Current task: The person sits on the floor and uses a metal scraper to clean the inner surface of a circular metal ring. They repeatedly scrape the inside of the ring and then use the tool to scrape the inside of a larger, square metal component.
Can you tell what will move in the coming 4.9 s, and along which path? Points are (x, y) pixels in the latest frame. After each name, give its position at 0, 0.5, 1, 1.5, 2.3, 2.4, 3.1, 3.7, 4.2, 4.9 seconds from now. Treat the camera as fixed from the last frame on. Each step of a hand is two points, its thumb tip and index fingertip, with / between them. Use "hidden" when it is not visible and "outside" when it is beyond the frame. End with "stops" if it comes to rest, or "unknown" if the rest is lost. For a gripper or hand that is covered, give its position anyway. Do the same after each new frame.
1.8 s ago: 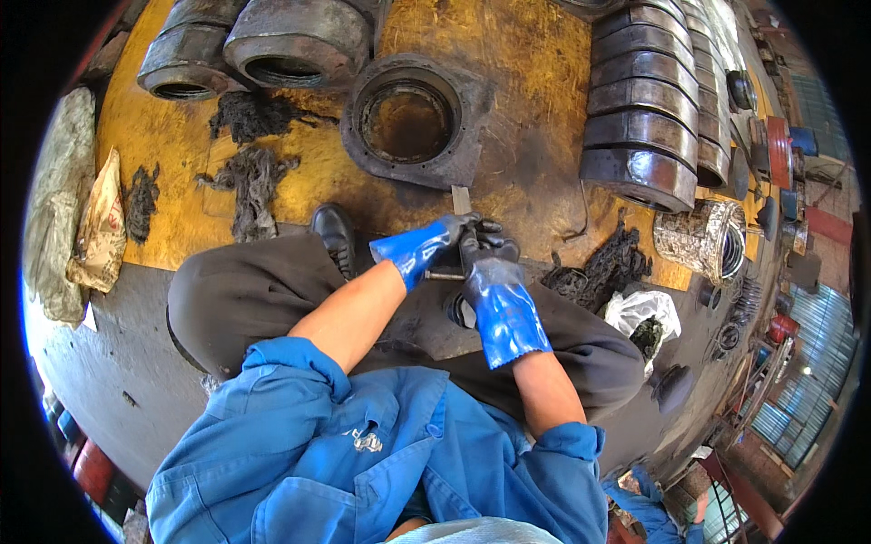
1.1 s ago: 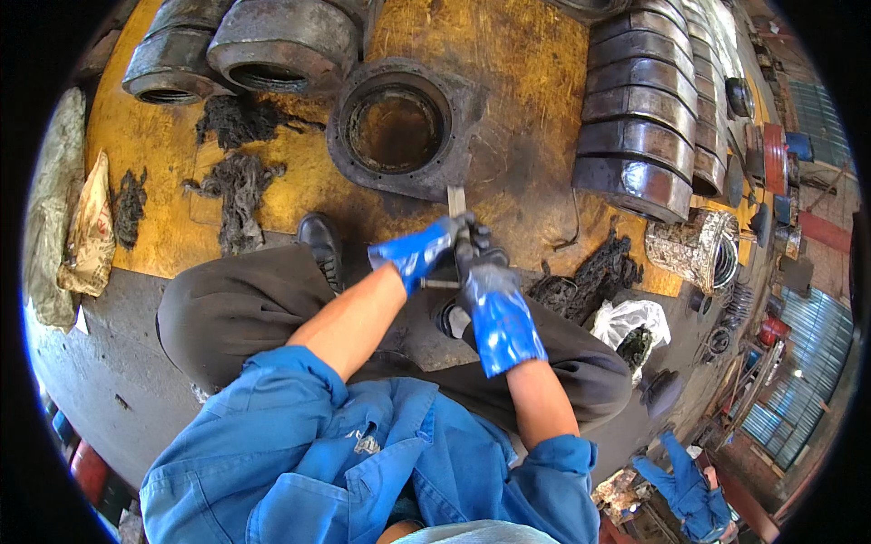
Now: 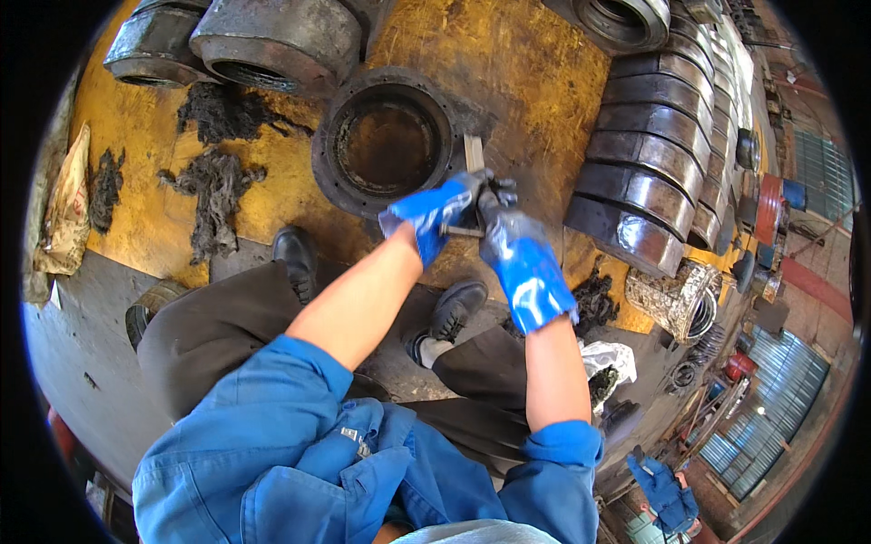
T-handled flat metal scraper: (475, 166) (478, 140) (470, 127) (461, 129) (493, 161) (488, 141) (493, 153) (435, 240) (416, 239) (354, 211)
left hand: (487, 169)/(510, 183) (496, 143)/(516, 152) (488, 125)/(507, 133) (474, 125)/(488, 126) (503, 168)/(520, 177) (509, 155)/(527, 166) (510, 160)/(525, 168) (456, 237)/(476, 246) (437, 231)/(460, 235) (372, 194)/(398, 203)
right hand: (491, 224)/(491, 214) (503, 196)/(501, 179) (492, 167)/(505, 175) (482, 166)/(492, 177) (506, 216)/(499, 199) (509, 199)/(504, 184) (514, 212)/(509, 192) (461, 292)/(473, 284) (461, 288)/(461, 273) (381, 251)/(379, 235)

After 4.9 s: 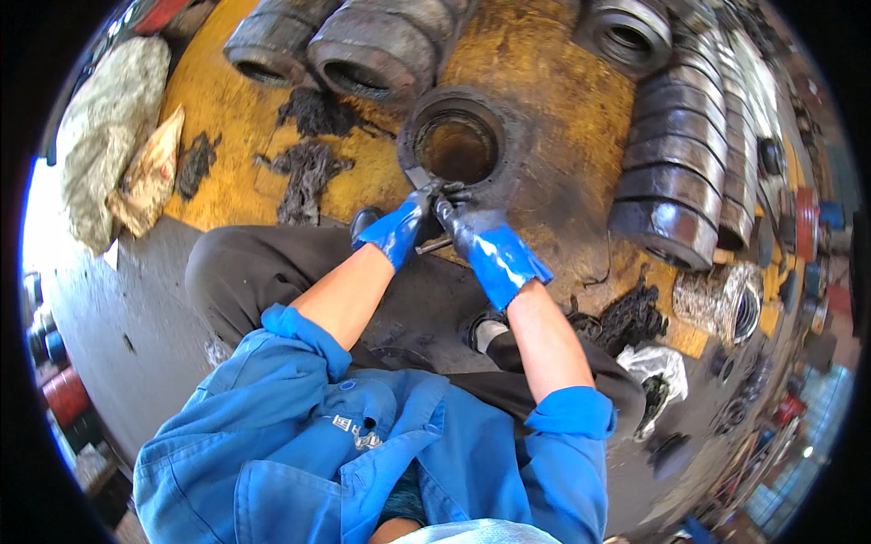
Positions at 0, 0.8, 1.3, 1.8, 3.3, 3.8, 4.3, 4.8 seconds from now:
T-handled flat metal scraper: (426, 188) (526, 231) (495, 222) (509, 220) (522, 196) (528, 181) (527, 183) (522, 199)
left hand: (441, 177)/(462, 186) (295, 57)/(337, 36) (434, 123)/(459, 124) (453, 156)/(469, 159) (449, 163)/(469, 168) (450, 161)/(470, 165) (448, 162)/(468, 167) (453, 166)/(473, 172)
right hand: (447, 217)/(446, 208) (521, 249)/(519, 237) (494, 254)/(501, 237) (509, 244)/(509, 231) (531, 225)/(525, 214) (530, 205)/(526, 197) (532, 208)/(527, 201) (531, 222)/(527, 211)

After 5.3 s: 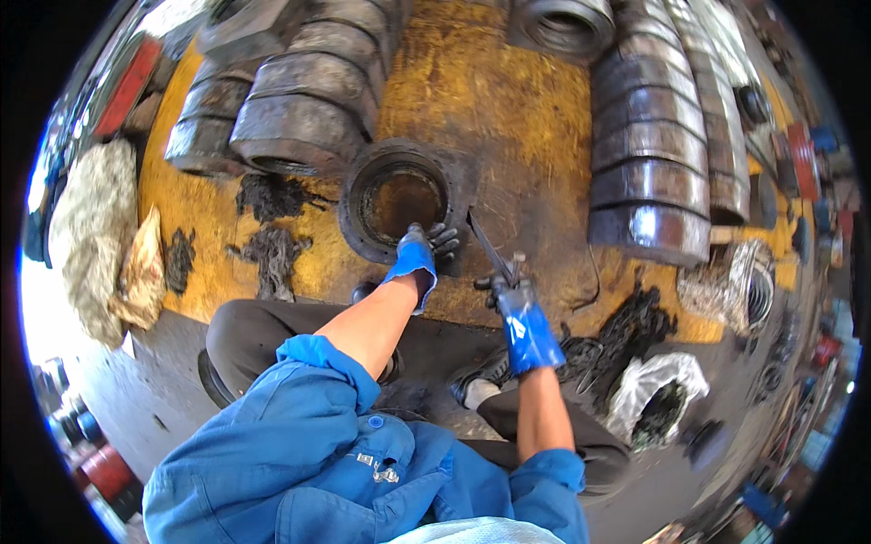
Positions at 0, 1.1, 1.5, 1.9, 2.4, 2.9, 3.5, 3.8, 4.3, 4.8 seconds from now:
T-handled flat metal scraper: (491, 250) (450, 188) (444, 219) (439, 217) (383, 219) stops
thin bent metal rod: (597, 279) (597, 279) (597, 279) (597, 279) (597, 279) (597, 279) (600, 287) (596, 283) (543, 236) (520, 219)
left hand: (416, 223)/(441, 225) (274, 93)/(263, 79) (272, 95)/(264, 81) (272, 95)/(261, 80) (276, 90)/(266, 77) (288, 88)/(282, 74) (281, 93)/(273, 79) stops
right hand: (496, 277)/(491, 270) (449, 183)/(450, 182) (446, 227)/(454, 237) (433, 233)/(436, 221) (395, 223)/(400, 205) (642, 334)/(648, 335) (583, 308)/(583, 319) (582, 307)/(583, 314) (557, 271)/(560, 269) (529, 253)/(531, 251)

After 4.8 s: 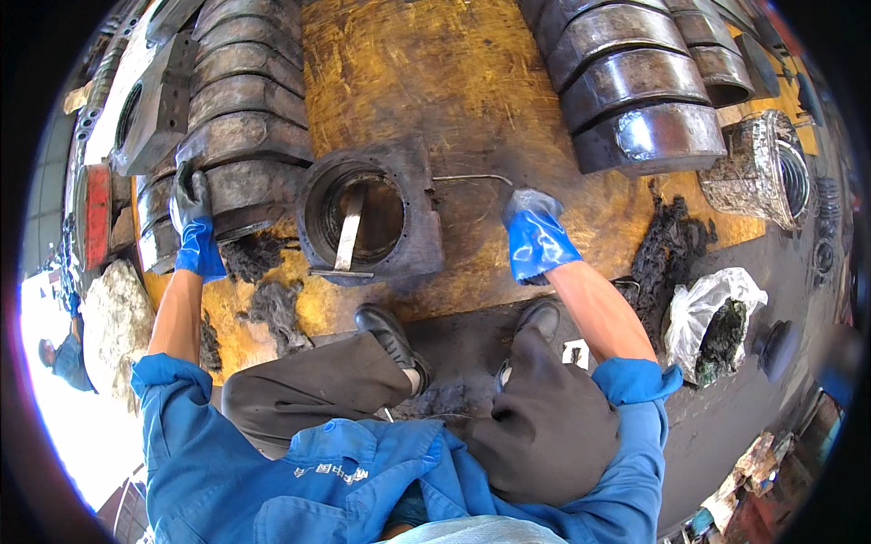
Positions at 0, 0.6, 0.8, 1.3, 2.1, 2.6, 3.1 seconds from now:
thin bent metal rod: (495, 177) (496, 170) (486, 165) (480, 173) (466, 175) (468, 172) (449, 177)
right hand: (521, 209)/(523, 205) (527, 202)/(527, 200) (527, 198)/(528, 190) (509, 207)/(520, 207) (476, 186)/(476, 195) (483, 178)/(482, 188) (473, 178)/(476, 187)

